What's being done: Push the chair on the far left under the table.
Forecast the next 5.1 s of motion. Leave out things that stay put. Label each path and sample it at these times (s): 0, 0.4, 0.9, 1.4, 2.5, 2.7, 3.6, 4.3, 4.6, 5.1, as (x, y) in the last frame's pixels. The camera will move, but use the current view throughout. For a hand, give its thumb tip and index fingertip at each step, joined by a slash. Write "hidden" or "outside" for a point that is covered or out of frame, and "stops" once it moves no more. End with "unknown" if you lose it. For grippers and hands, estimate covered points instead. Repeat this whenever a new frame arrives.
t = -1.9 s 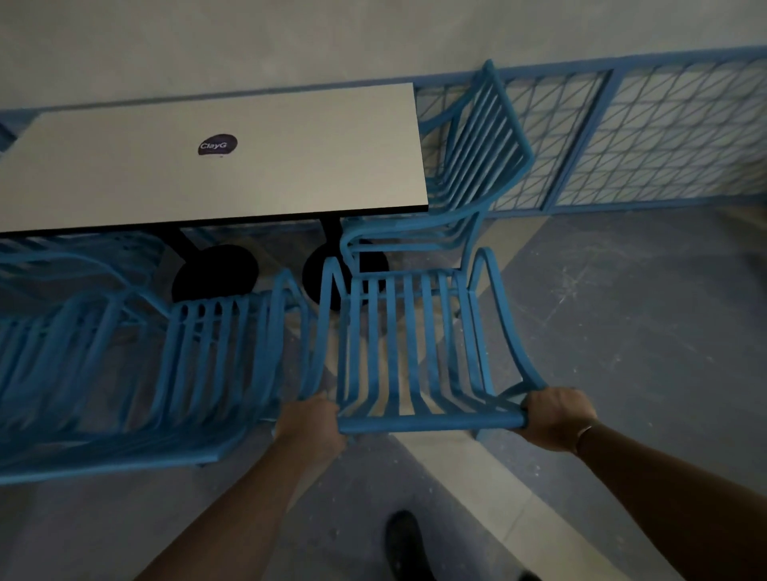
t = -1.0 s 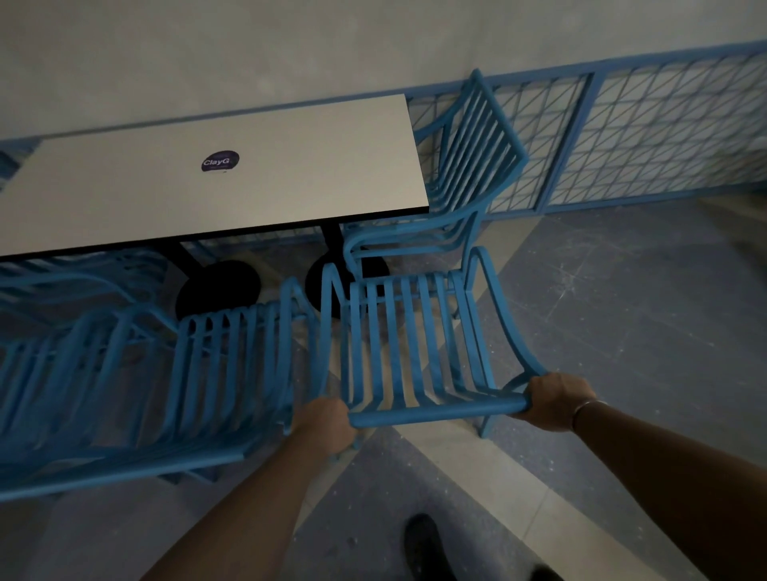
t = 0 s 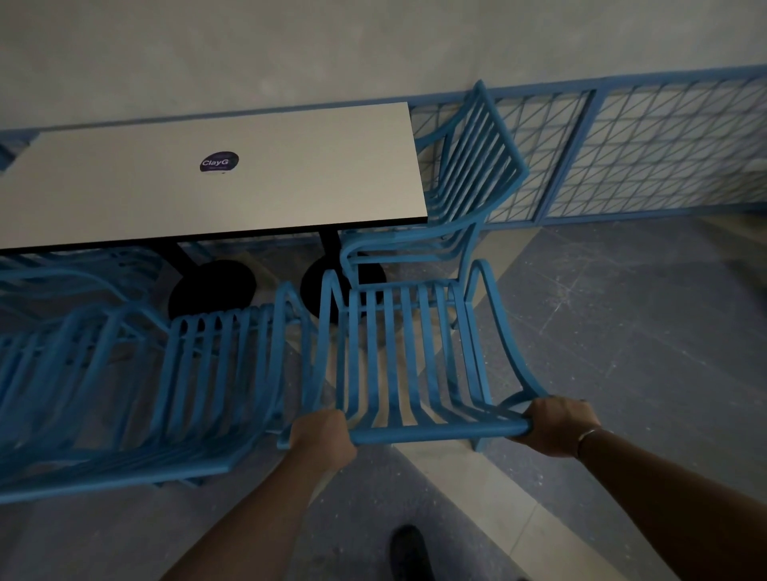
blue slatted armchair: (216, 387) (216, 387) (216, 387) (216, 387) (216, 387) (216, 387) (216, 387) (216, 387) (216, 387) (196, 396)
left hand: (343, 446)/(334, 433) (354, 442)/(338, 430) (353, 448)/(338, 434) (350, 451)/(337, 438) (348, 451)/(337, 437) (348, 451)/(335, 439) (365, 462)/(346, 433) outside/(234, 555) (153, 558)/(153, 510) outside
right hand: (502, 431)/(524, 428) (508, 429)/(525, 424) (511, 432)/(530, 427) (528, 427)/(532, 420) (529, 430)/(531, 424) (529, 429)/(530, 422) (497, 476)/(497, 418) outside/(358, 541) (263, 572)/(276, 503) (171, 487)/(203, 456)

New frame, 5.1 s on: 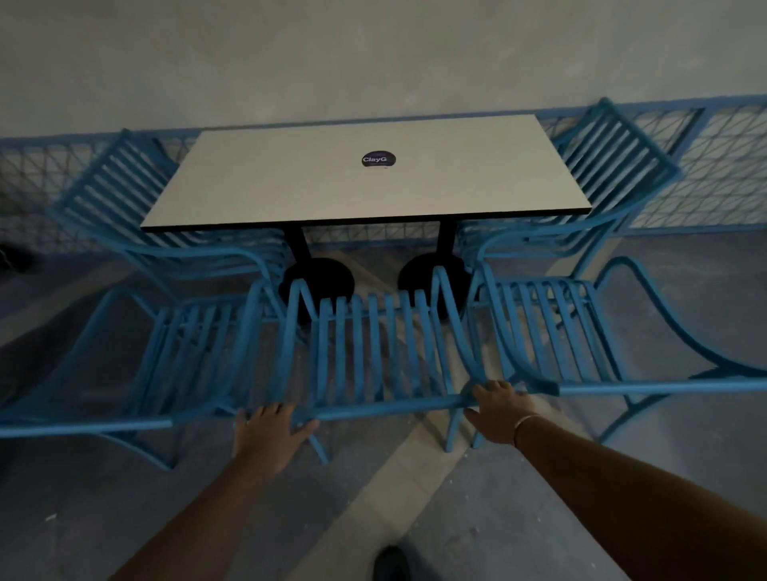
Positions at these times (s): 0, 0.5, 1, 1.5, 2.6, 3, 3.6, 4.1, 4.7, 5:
left hand: (315, 420)/(291, 407) (299, 422)/(265, 416) (302, 403)/(272, 400) (303, 398)/(284, 400) (257, 413)/(255, 394) (257, 418)/(260, 406) (253, 416)/(248, 400) (255, 400)/(251, 391) (245, 408)/(242, 395) (241, 413)/(240, 395)
right hand: (465, 410)/(473, 390) (452, 414)/(468, 402) (447, 400)/(463, 389) (449, 399)/(464, 384) (485, 403)/(487, 393) (495, 404)/(496, 396) (498, 407)/(498, 396) (495, 392)/(493, 384) (495, 395)/(500, 385) (491, 397)/(497, 386)

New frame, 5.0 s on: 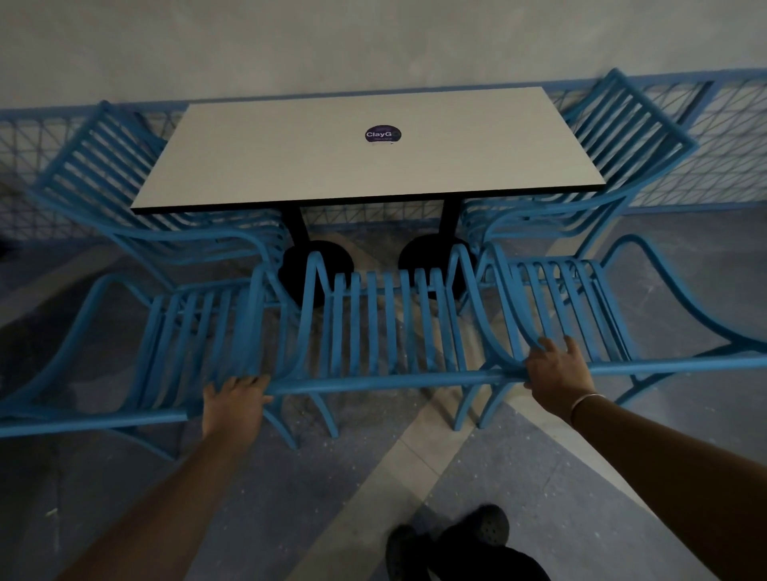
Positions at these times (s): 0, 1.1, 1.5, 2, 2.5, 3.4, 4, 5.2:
blue slatted armchair: (188, 363) (184, 362) (188, 352) (124, 354) (82, 360) (70, 361) (83, 341) (86, 337)
left hand: (263, 404)/(260, 385) (278, 393)/(268, 383) (259, 386)/(250, 373) (185, 404)/(183, 409) outside outside outside outside
right hand: (526, 380)/(530, 368) (518, 386)/(518, 365) (425, 377)/(428, 353) (272, 372)/(289, 360) (156, 419)/(178, 405) (155, 415)/(182, 399) (154, 397)/(180, 386) (160, 388)/(183, 378)

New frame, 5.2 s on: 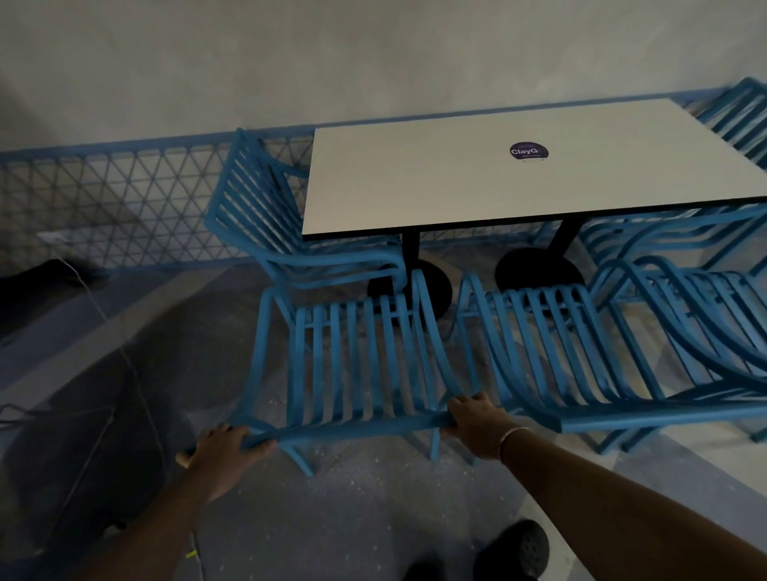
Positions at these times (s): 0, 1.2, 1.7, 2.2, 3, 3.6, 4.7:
blue slatted armchair: (355, 375) (358, 378) (357, 380) (356, 381) (357, 383) (351, 383) (345, 395)
left hand: (272, 437)/(250, 445) (279, 444)/(257, 443) (279, 442)/(256, 446) (273, 444)/(251, 453) (275, 449)/(253, 449) (271, 452)/(250, 463) (418, 446)/(400, 437)
right hand: (441, 429)/(450, 416) (446, 440)/(461, 426) (451, 430)/(456, 418) (449, 435)/(459, 425) (442, 444)/(457, 430) (444, 446)/(454, 431) (516, 440)/(506, 421)

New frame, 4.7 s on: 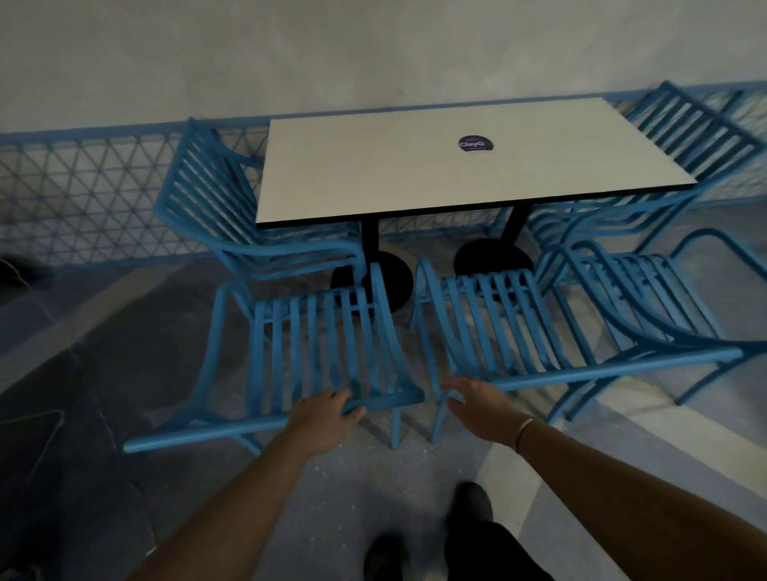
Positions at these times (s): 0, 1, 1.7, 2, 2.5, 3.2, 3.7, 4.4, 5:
blue slatted armchair: (509, 335) (570, 328) (574, 326) (572, 319) (573, 319) (569, 319) (572, 324) (570, 328) (568, 329)
blue slatted armchair: (306, 369) (342, 356) stops
left hand: (371, 407)/(356, 403) (577, 377)/(541, 393) (572, 383)/(543, 390) (563, 373)/(540, 382) (569, 367)/(547, 376) (575, 368)/(537, 385) (576, 372)/(540, 391) (573, 380)/(528, 391) (526, 396)/(527, 391)
right hand: (459, 398)/(452, 383) (706, 361)/(694, 362) (695, 367)/(690, 360) (687, 358)/(683, 353) (686, 354)/(681, 347) (685, 355)/(680, 345) (687, 358)/(683, 350) (692, 366)/(683, 356) (698, 363)/(689, 359)

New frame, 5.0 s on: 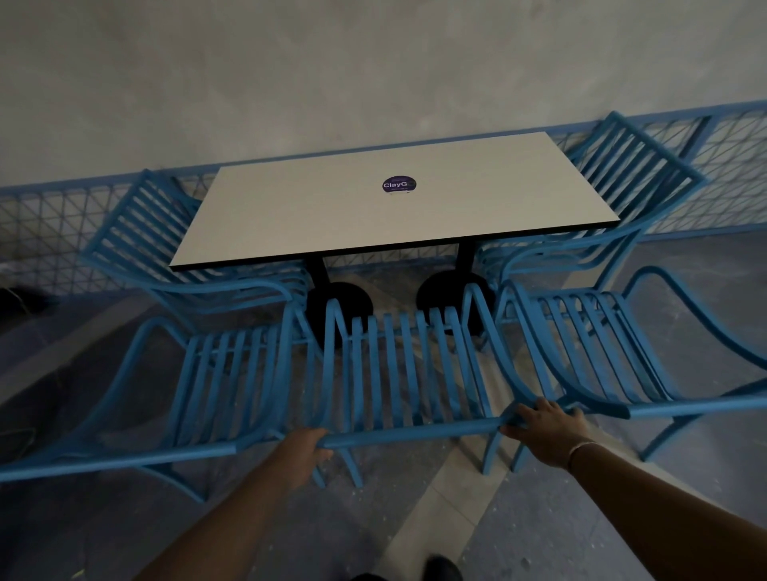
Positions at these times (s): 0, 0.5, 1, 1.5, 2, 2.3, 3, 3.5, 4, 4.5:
blue slatted armchair: (599, 357) (599, 357) (599, 357) (599, 357) (614, 348) (621, 354) (600, 353) stops
blue slatted armchair: (409, 381) (413, 381) (413, 379) (406, 376) (422, 366) (433, 366) (429, 368) (413, 373) (414, 370) (404, 382)
left hand: (328, 453)/(333, 448) (334, 451)/(339, 445) (337, 447)/(342, 444) (353, 440)/(340, 430) (467, 426)/(462, 417) (472, 427)/(474, 415) (439, 437)/(428, 419) (333, 448)/(345, 430) (349, 438)/(344, 437) (342, 445)/(342, 425)
right hand: (506, 426)/(515, 419) (517, 433)/(519, 412) (521, 429)/(515, 416) (525, 397)/(535, 400) (638, 398)/(662, 410) (641, 404)/(652, 402) (556, 394)/(566, 387) (496, 425)/(502, 415) (493, 419)/(504, 410) (454, 440)/(452, 420)

